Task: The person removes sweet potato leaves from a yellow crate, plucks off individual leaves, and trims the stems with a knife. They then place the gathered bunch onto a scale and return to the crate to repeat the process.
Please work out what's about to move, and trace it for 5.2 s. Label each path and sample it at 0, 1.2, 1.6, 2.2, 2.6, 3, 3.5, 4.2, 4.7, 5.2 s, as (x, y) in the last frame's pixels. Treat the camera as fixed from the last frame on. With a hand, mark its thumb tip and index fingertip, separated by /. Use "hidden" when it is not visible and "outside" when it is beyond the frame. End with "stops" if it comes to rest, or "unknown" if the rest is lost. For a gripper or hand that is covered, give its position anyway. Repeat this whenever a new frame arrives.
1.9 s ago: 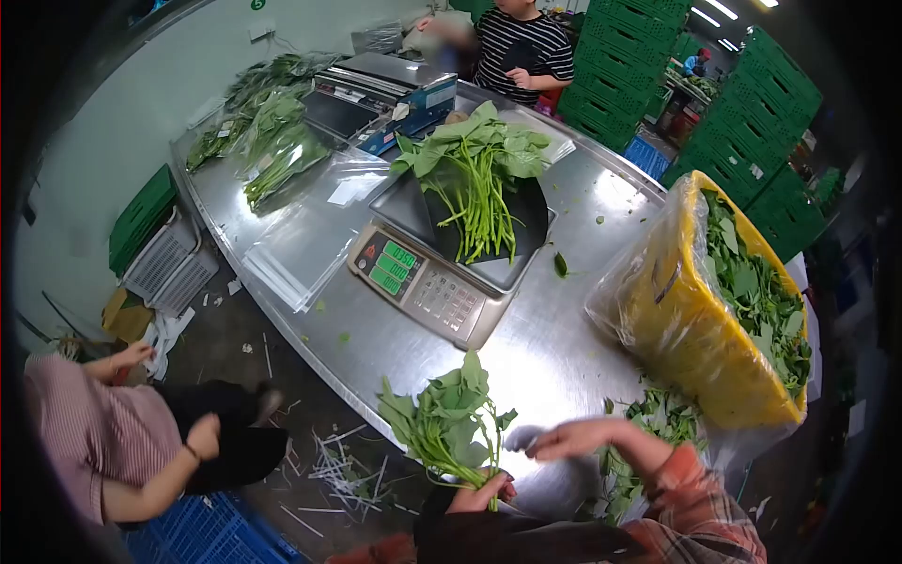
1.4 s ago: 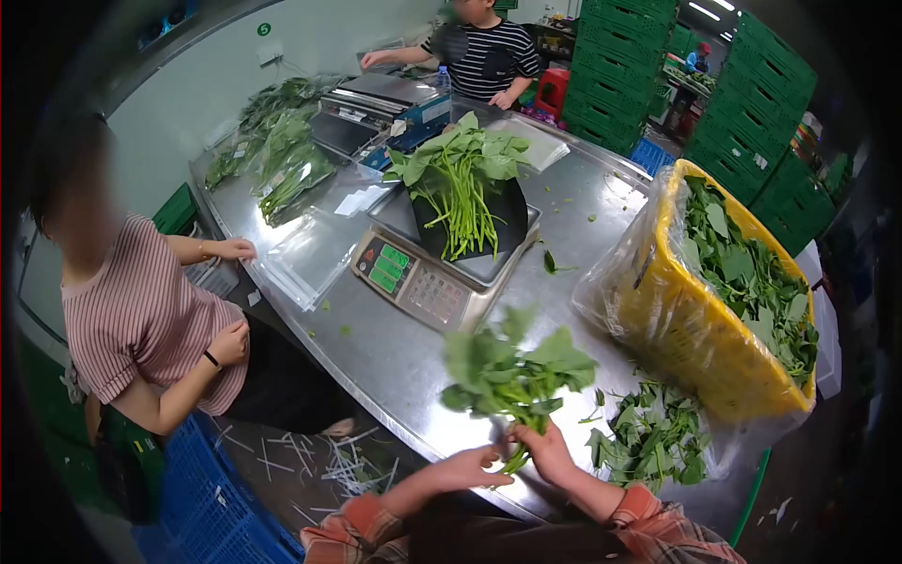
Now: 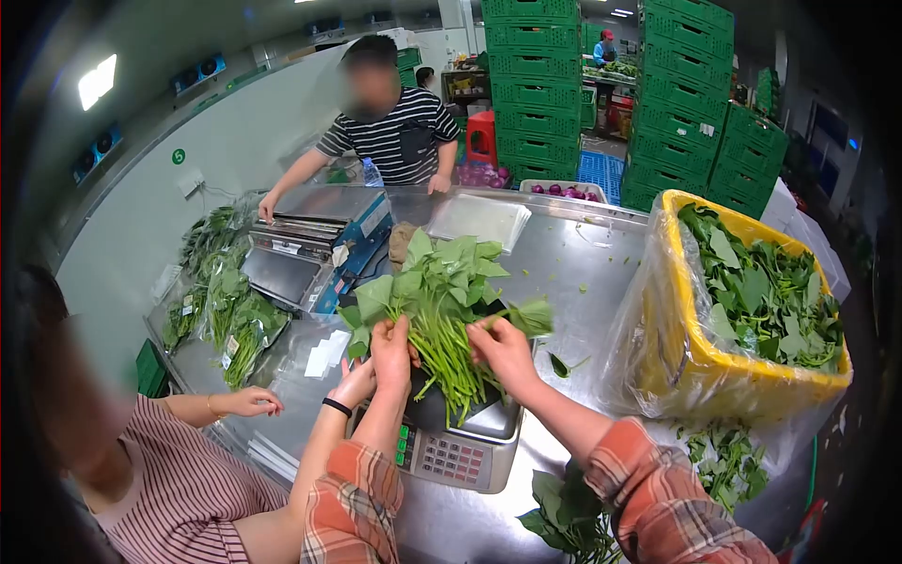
bunch of sweet potato leaves with long stems: (440, 313) (443, 311) (435, 316) (435, 316) (431, 311) (431, 314) (436, 313) (425, 329) stops
single leafy sprig: hidden hidden hidden hidden hidden hidden hidden (496, 391) (542, 466) (539, 507)
left hand: (403, 317)/(400, 324) (408, 315)/(372, 303) (409, 322)/(381, 311) (408, 333)/(412, 335) (420, 323)/(398, 307) (422, 317)/(396, 305) (436, 303)/(423, 289) (503, 425)/(510, 424) (541, 482)/(533, 462) (538, 534)/(552, 521)
right hand: (470, 330)/(472, 334) (495, 315)/(490, 313) (534, 303)/(530, 303) (583, 519)/(567, 499) (446, 350)/(459, 334) (468, 343)/(481, 335) (484, 382)/(471, 375) (535, 496)/(523, 481) (535, 535)/(532, 535) (536, 558)/(540, 555)

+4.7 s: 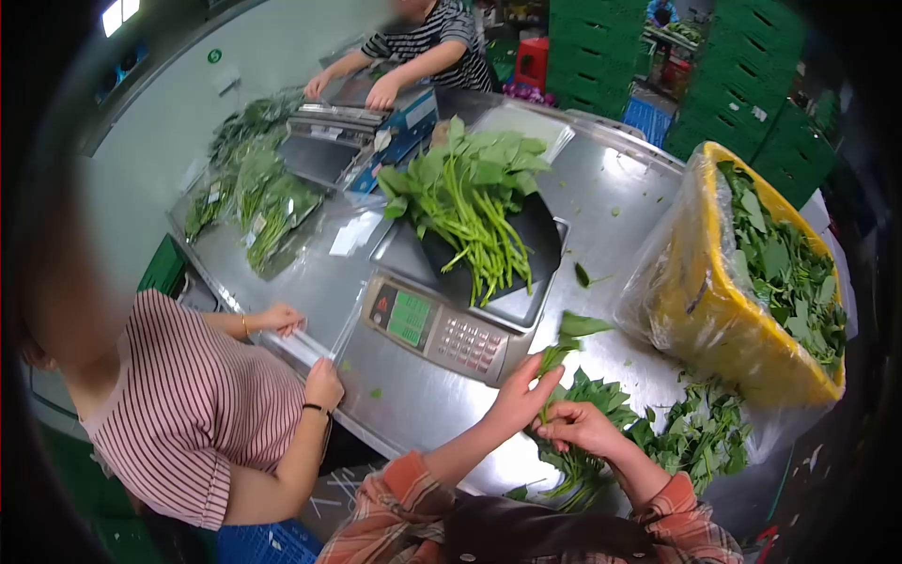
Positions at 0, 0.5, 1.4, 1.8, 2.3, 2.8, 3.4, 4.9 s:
bunch of sweet potato leaves with long stems: (467, 202) (467, 202) (476, 191) stops
single leafy sprig: (560, 355) (550, 400) (368, 148) (444, 162) (444, 150) (382, 166) (386, 180) (457, 139)
left hand: (557, 371)/(551, 351) (544, 428)/(558, 420) (424, 167)/(425, 165) (458, 185)/(434, 182) (453, 178)/(428, 169) (430, 196)/(435, 212) (418, 201)/(419, 210) (479, 177)/(475, 183)
right hand: (541, 430)/(537, 430) (536, 458)/(541, 456) (504, 195)/(493, 174) (502, 202)/(501, 199) (528, 295)/(528, 292) (538, 252)/(531, 252) (557, 315)/(547, 316) (521, 211)/(522, 200)

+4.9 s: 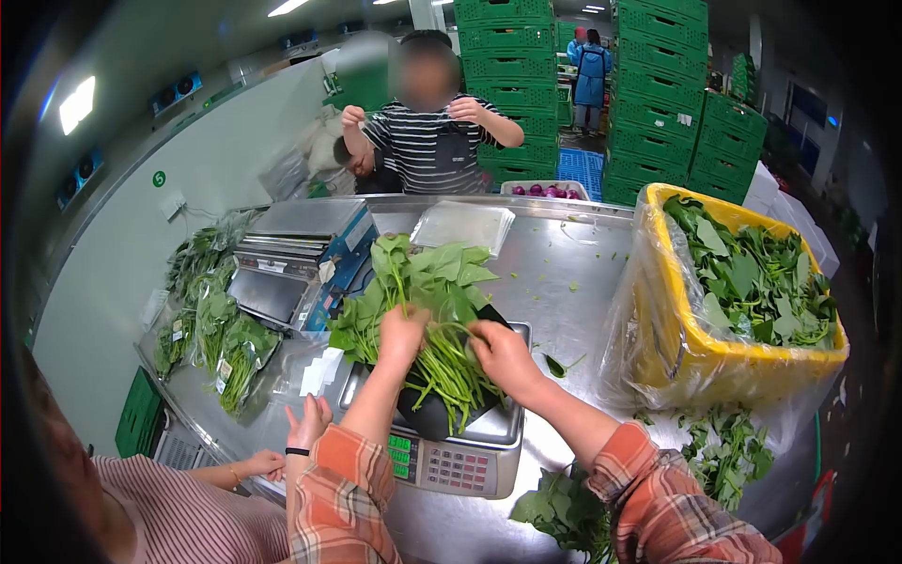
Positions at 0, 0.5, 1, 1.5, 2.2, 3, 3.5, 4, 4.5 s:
bunch of sweet potato leaves with long stems: (426, 317) (437, 329) outside stops
small bunch of sweet potato leaves: (567, 513) (567, 513) (567, 513) (567, 513) (567, 513) (622, 492) (557, 531) (566, 530) (568, 528)
single leafy sprig: (395, 275) (396, 265) (376, 255) (372, 243) (537, 536) (529, 538) hidden hidden hidden
left hand: (426, 311)/(423, 317) (431, 309)/(426, 313) (405, 292)/(401, 295) (379, 259)/(364, 255) (531, 562)/outside outside (560, 563)/(581, 556) (589, 558)/(601, 553) (608, 560)/(612, 552)
right hand: (476, 340)/(474, 327) (510, 378)/(519, 362) (494, 367)/(497, 366) (603, 360)/(614, 324) outside/(655, 561) (642, 514)/(648, 509) outside outside/(607, 562) outside

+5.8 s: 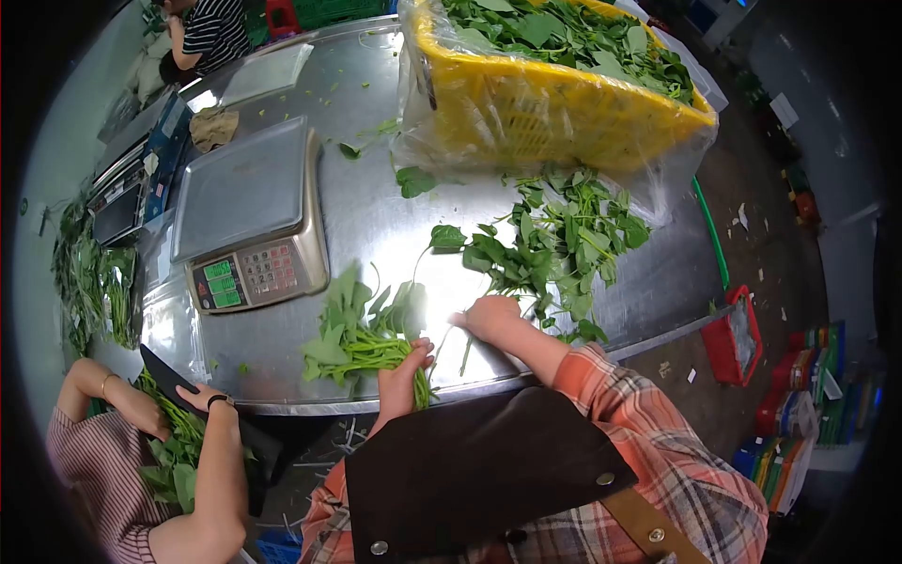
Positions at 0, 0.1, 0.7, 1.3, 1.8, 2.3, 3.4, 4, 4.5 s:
small bunch of sweet potato leaves: (366, 341) (362, 345) (370, 329) (321, 345) (328, 341) (276, 353) (280, 337) (291, 343) (291, 343)
pile of loose leaf scraps: (575, 233) (575, 233) (575, 233) (575, 233) (575, 233) (575, 233) (624, 231) (627, 224) (664, 240)
left hand: (420, 351)/(422, 346) (409, 345)/(415, 343) (410, 356)/(416, 343) (362, 347)/(368, 350) (406, 357)/(395, 348) (329, 364)/(328, 360) (303, 388)/(275, 373) (326, 377)/(290, 355) (448, 332)/(440, 303)
right hand: (454, 325)/(484, 323) (470, 336)/(493, 326) (437, 355)/(437, 365) (446, 377)/(450, 374) (367, 335)/(365, 318) (481, 340)/(474, 324) (642, 269)/(646, 265) (620, 260)/(623, 257) (587, 303)/(589, 298)

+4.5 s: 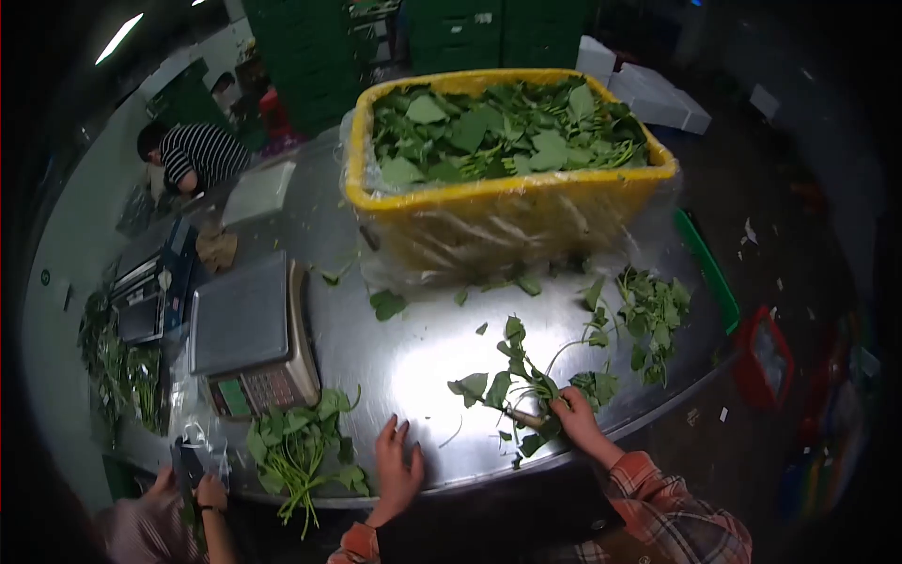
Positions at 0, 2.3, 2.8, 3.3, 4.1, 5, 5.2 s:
large bunch of sweet potato leaves: hidden hidden hidden (528, 123) (541, 122) (551, 52) (538, 103)
curved knife with wooden handle: (521, 417) hidden hidden (507, 402) stops

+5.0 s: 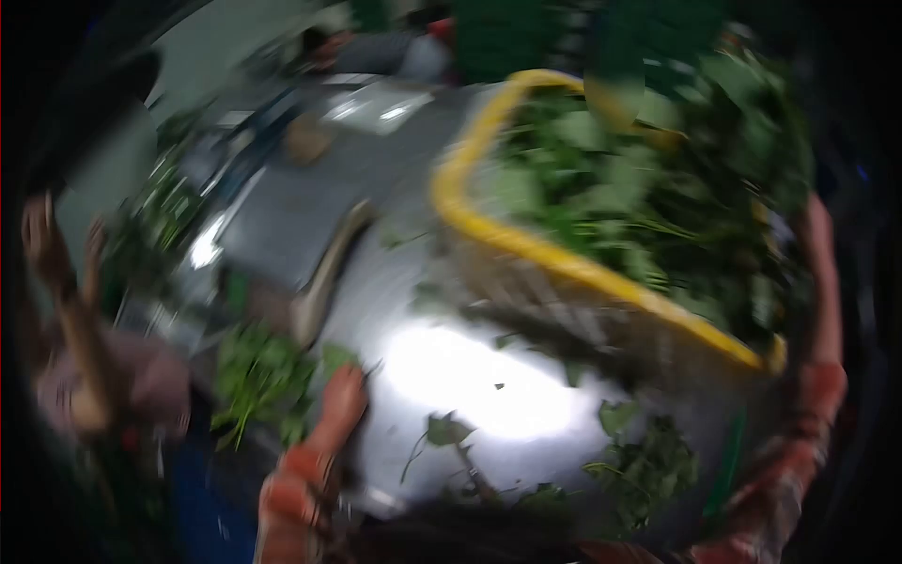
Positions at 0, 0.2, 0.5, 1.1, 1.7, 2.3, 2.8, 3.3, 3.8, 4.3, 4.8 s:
large bunch of sweet potato leaves: (747, 155) (705, 202) (784, 112) (791, 217) (398, 557) (328, 485) (355, 488) (367, 480) (375, 486) (385, 478) (320, 472)
curved knife with wooden handle: (472, 472) (472, 472) (472, 472) (472, 472) (472, 472) (429, 500) (529, 433) (517, 454) (512, 461) stops
left hand: (363, 385)/(365, 378) (419, 435)/(430, 412) (432, 452)/(441, 432) (489, 537)/(528, 538) outside/(452, 547) (312, 468)/(358, 473) (366, 514)/(386, 490) (385, 496)/(394, 464) (361, 470)/(385, 452) (354, 470)/(372, 470) (298, 469)/(324, 457)
right hand: (783, 220)/(783, 206) (759, 240)/(759, 213) (780, 193)/(788, 184) (794, 315)/(741, 294) (438, 540)/(460, 542) (432, 505)/(433, 491) (529, 450)/(536, 443) (512, 468)/(522, 457) (416, 500)/(435, 436) (415, 470)/(417, 461) (344, 508)/(351, 495)

